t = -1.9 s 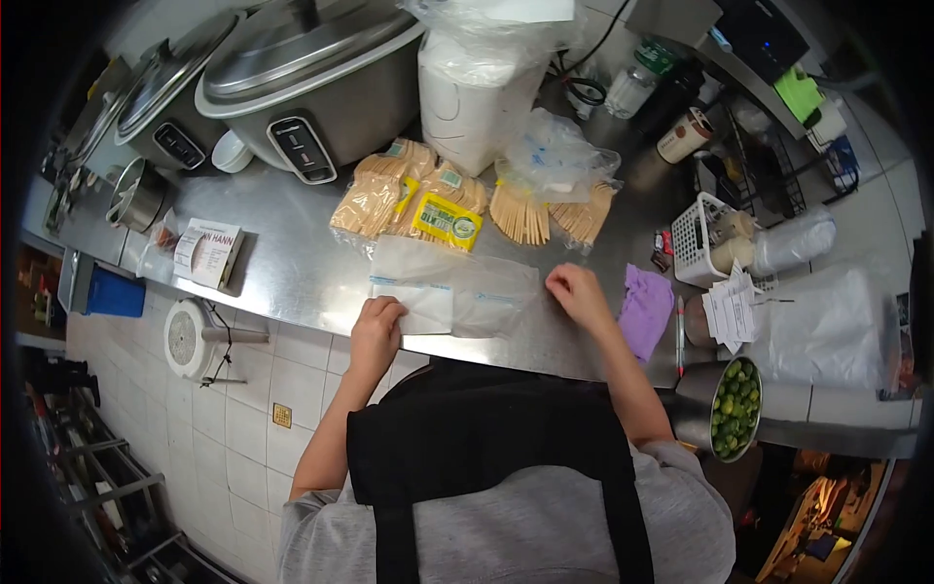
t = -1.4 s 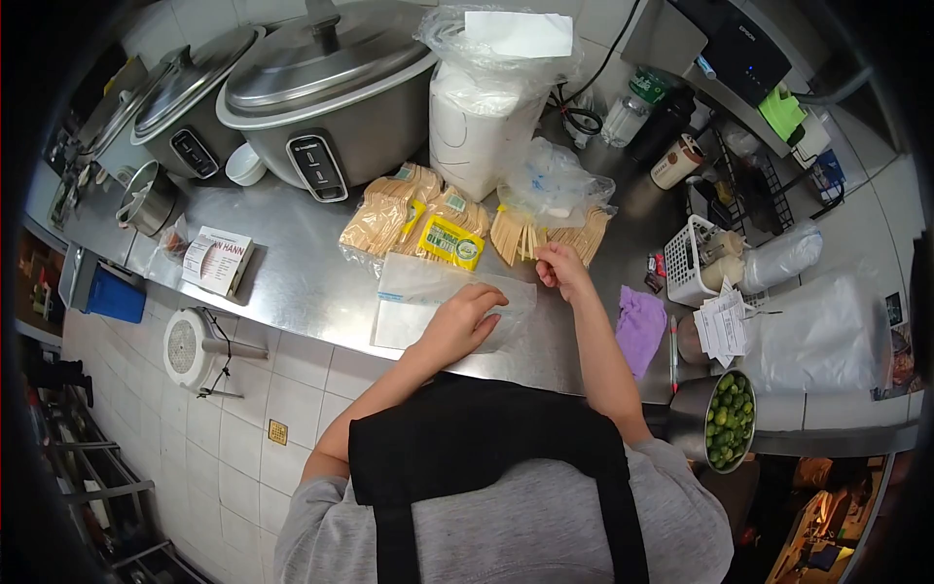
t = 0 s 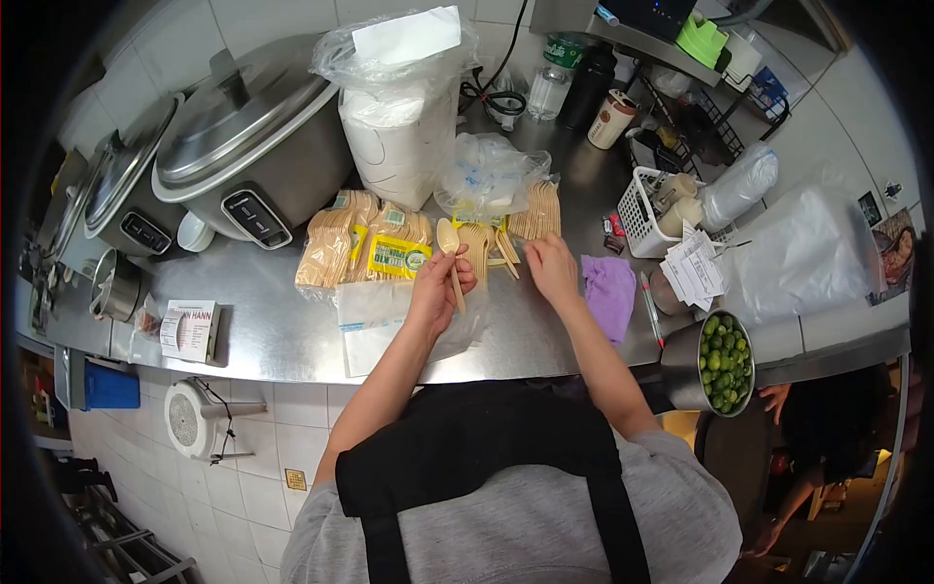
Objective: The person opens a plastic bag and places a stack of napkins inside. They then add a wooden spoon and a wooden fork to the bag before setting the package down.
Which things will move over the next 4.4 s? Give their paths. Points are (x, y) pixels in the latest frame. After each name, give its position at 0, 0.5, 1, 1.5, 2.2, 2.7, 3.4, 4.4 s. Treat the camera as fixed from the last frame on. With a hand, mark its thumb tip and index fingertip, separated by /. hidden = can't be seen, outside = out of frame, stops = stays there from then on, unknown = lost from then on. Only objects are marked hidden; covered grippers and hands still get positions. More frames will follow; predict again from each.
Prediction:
wooden spoon: (452, 260) (453, 278) (454, 279) (452, 278) (460, 282) stops
wooden fork: hidden hidden hidden hidden hidden hidden (557, 255) (518, 263)
open pack of wooden forks: (537, 213) (537, 213) (542, 212) (542, 212) (547, 220) (547, 217) (549, 235) (552, 213)
left hand: (448, 252)/(463, 245) (450, 270)/(461, 263) (457, 270)/(457, 249) (456, 267)/(457, 250) (462, 271)/(465, 256) (462, 271)/(464, 257) (444, 258)/(455, 250) (443, 255)/(466, 250)
right hand: (529, 250)/(531, 248) (554, 223)/(557, 218) (555, 224)/(559, 224) (561, 216)/(560, 213) (573, 234)/(573, 223) (551, 234)/(562, 231) (562, 262)/(559, 257) (530, 281)/(524, 285)

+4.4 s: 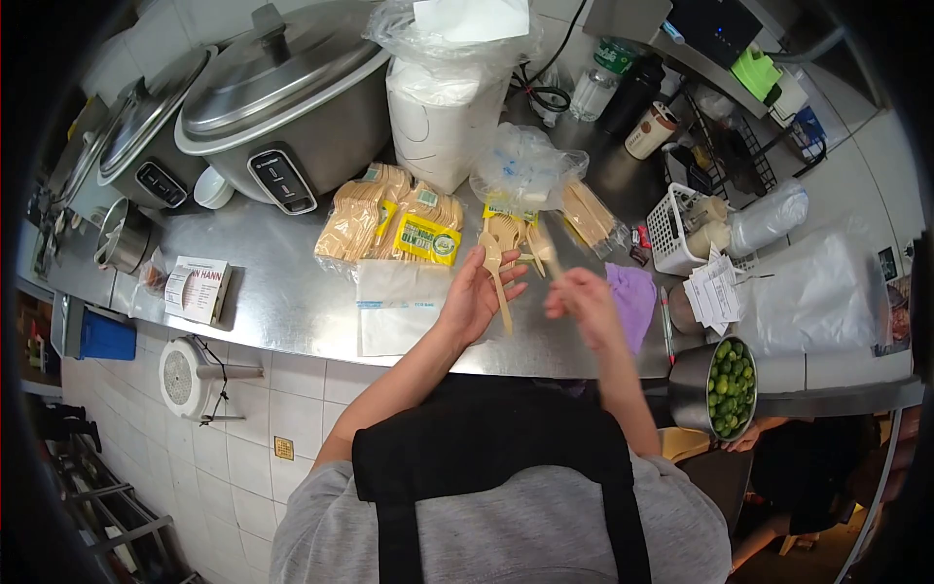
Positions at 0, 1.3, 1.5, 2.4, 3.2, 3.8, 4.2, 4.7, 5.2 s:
clear plastic bag: (426, 307) (429, 307) (439, 306) (428, 254) (511, 244) (502, 206) (507, 220) (533, 272) (504, 321)
white folded napkins: (397, 328) (397, 328) (397, 328) (381, 282) (457, 279) (458, 247) (462, 259) (494, 273) (471, 321)
wooden spoon: (496, 277) (537, 311) (507, 310) (450, 281) (502, 284) (472, 269) (479, 280) hidden hidden
wooden fork: (552, 263) (540, 312) (510, 311) (453, 282) (505, 284) (476, 270) (484, 279) hidden hidden
left hand: (479, 244)/(501, 242) (487, 313)/(482, 301) (479, 299)/(478, 277) (420, 211)/(410, 218) (424, 253)/(428, 243) (425, 240)/(427, 225) (433, 249)/(435, 240) (448, 288)/(456, 285) (446, 340)/(442, 344)
right hand: (561, 282)/(554, 285) (565, 322)/(558, 327) (518, 310)/(511, 317) (498, 291)/(497, 278) (581, 192)/(583, 188) (621, 219)/(619, 211) (618, 218)/(617, 204) (600, 275)/(599, 271) (569, 309)/(568, 312)

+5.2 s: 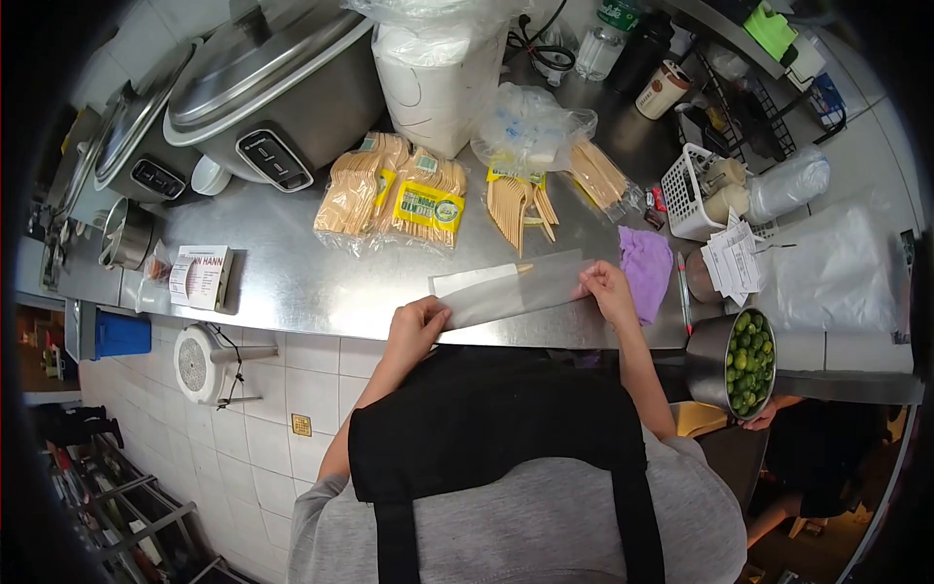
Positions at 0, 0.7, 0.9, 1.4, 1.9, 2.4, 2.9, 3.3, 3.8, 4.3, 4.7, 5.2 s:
clear plastic bag: (511, 289) (514, 283) (513, 275) (485, 262) (511, 183) (504, 158) (489, 270) (484, 267) (478, 253) (497, 255) (491, 252) (477, 252)
white folded napkins: (477, 291) (473, 287) (476, 279) (460, 281) (488, 240) (487, 247) (486, 251) (482, 261) (478, 250) (497, 255) (490, 252) (477, 253)
left hand: (450, 312)/(447, 315) (502, 326)/(512, 289) (489, 299)/(500, 264) (450, 299)/(461, 291) (492, 257)/(502, 237) (498, 201)/(505, 195) (483, 314)/(485, 304) (434, 270)/(449, 276) (485, 265)/(497, 258) (484, 255)/(507, 259) (481, 256)/(495, 250) (464, 258)/(477, 258)
right hand: (581, 275)/(580, 279) (579, 262)/(584, 270) (584, 262)/(590, 258) (593, 196)/(591, 191) (523, 188)/(518, 174) (518, 187)/(519, 183) (515, 305)/(514, 299) (514, 272)/(513, 283) (498, 272)/(507, 277) (506, 250)/(521, 212) (498, 252)/(507, 210) (798, 25)/(799, 38)

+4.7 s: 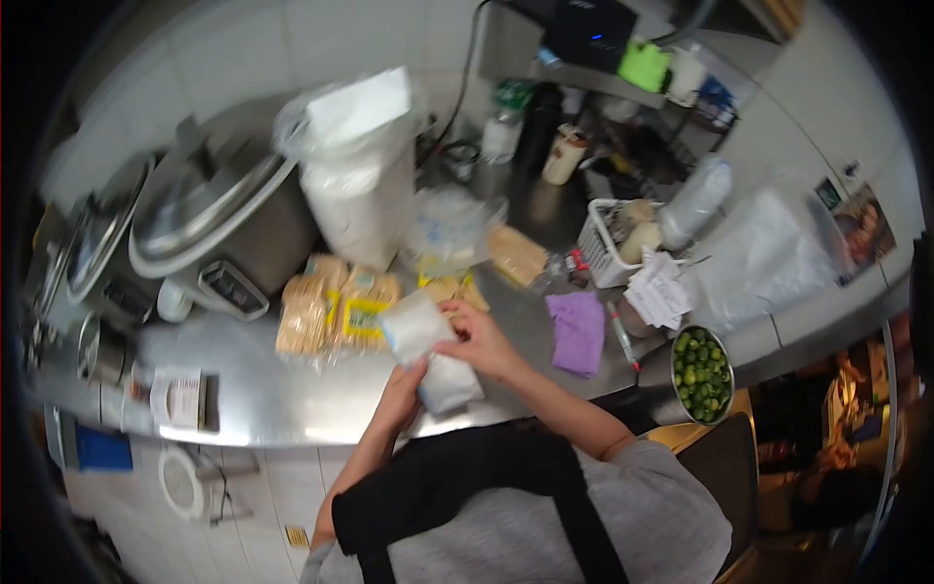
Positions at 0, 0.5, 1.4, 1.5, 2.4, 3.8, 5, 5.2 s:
clear plastic bag: (430, 350) (420, 353) (428, 354) (427, 355) (412, 350) (394, 359) (510, 198) (510, 198)
white folded napkins: (430, 350) (420, 353) (428, 354) (427, 355) (412, 350) (394, 359) (510, 198) (510, 198)
purple cloth: (576, 331) (576, 331) (576, 331) (576, 331) (576, 331) (576, 331) (564, 332) (552, 342)
left hand: (423, 356)/(435, 348) (409, 360)/(421, 358) (418, 359)/(431, 355) (417, 359)/(431, 355) (388, 348)/(415, 360) (386, 350)/(393, 345) (378, 393)/(381, 377) (395, 384)/(398, 366)
right hand: (436, 349)/(437, 312) (671, 44)/(676, 56) (666, 53)/(664, 58) (664, 54)/(660, 60) (412, 339)/(393, 286) (413, 349)/(407, 342) (572, 330)/(574, 319) (544, 293)/(549, 283)

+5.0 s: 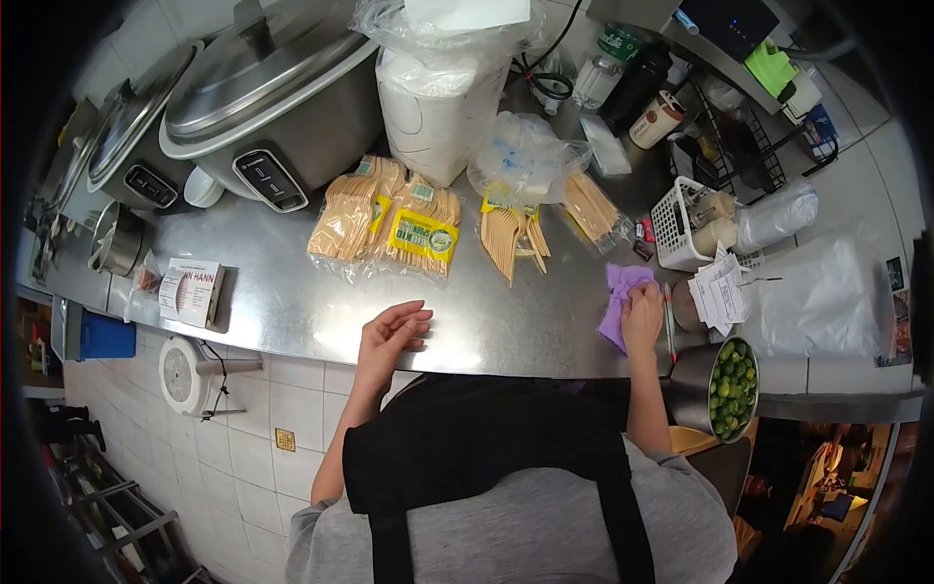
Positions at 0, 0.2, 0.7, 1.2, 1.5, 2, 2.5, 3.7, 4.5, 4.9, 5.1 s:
clear plastic bag: hidden hidden (529, 201) (446, 336) (455, 315) (429, 328) (439, 271) (394, 315) (377, 268) (381, 274) (393, 276)
white folded napkins: (470, 12) (470, 12) (470, 12) (470, 12) (470, 12) (470, 12) (470, 12) (412, 270) (519, 289) (455, 321) (451, 311)
left hand: (415, 321)/(421, 303) (437, 315)/(444, 295) (433, 318)/(443, 300) (427, 306)/(447, 292) (437, 313)/(457, 300) (436, 289)/(397, 243) (398, 258)/(410, 234) (393, 265)/(373, 232) (431, 321)/(432, 296) (420, 315)/(430, 284) (441, 320)/(459, 289)
right hand: (626, 302)/(632, 291) (614, 256)/(621, 248) (525, 226)/(527, 218) (473, 305)/(470, 280) (475, 288)/(471, 285) (440, 317)/(460, 301) (473, 263)/(462, 245) (465, 282)/(473, 244) (537, 308)/(525, 277) (479, 329)/(457, 307) (471, 323)/(448, 296)

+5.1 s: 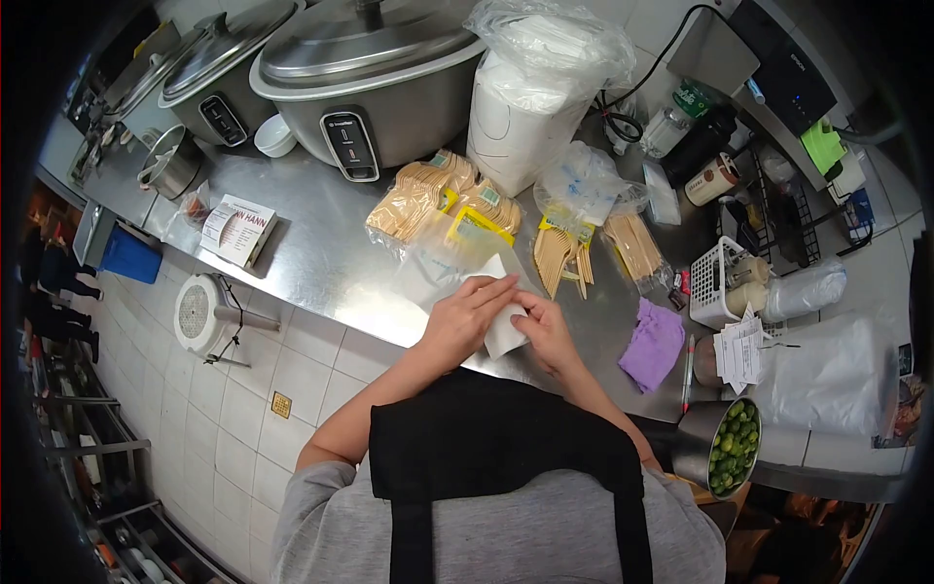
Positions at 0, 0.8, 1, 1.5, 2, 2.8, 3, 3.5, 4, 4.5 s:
clear plastic bag: (455, 260) (488, 241) (488, 240) (512, 269) (510, 296) (484, 311) stops
white folded napkins: (499, 307) (485, 244) (479, 244) (467, 264) (464, 307) stops
wooden spoon: hidden hidden hidden hidden hidden hidden hidden (558, 298) (483, 300) (494, 296)
left hand: (487, 314)/(512, 288) (533, 309)/(553, 286) (534, 316)/(551, 286) (555, 364)/(580, 333) (427, 277)/(415, 243) (409, 309)/(410, 280) (411, 289)/(404, 255) (525, 298)/(533, 282) (476, 283)/(483, 268) (489, 282)/(497, 266)
right hand: (512, 325)/(496, 295) (527, 260)/(507, 235) (541, 254)/(513, 223) (492, 270)/(488, 215) (485, 304)/(469, 272) (579, 293)/(576, 298) (544, 288)/(560, 292) (556, 343)/(556, 344) (652, 265)/(652, 266) (656, 265)/(656, 267)

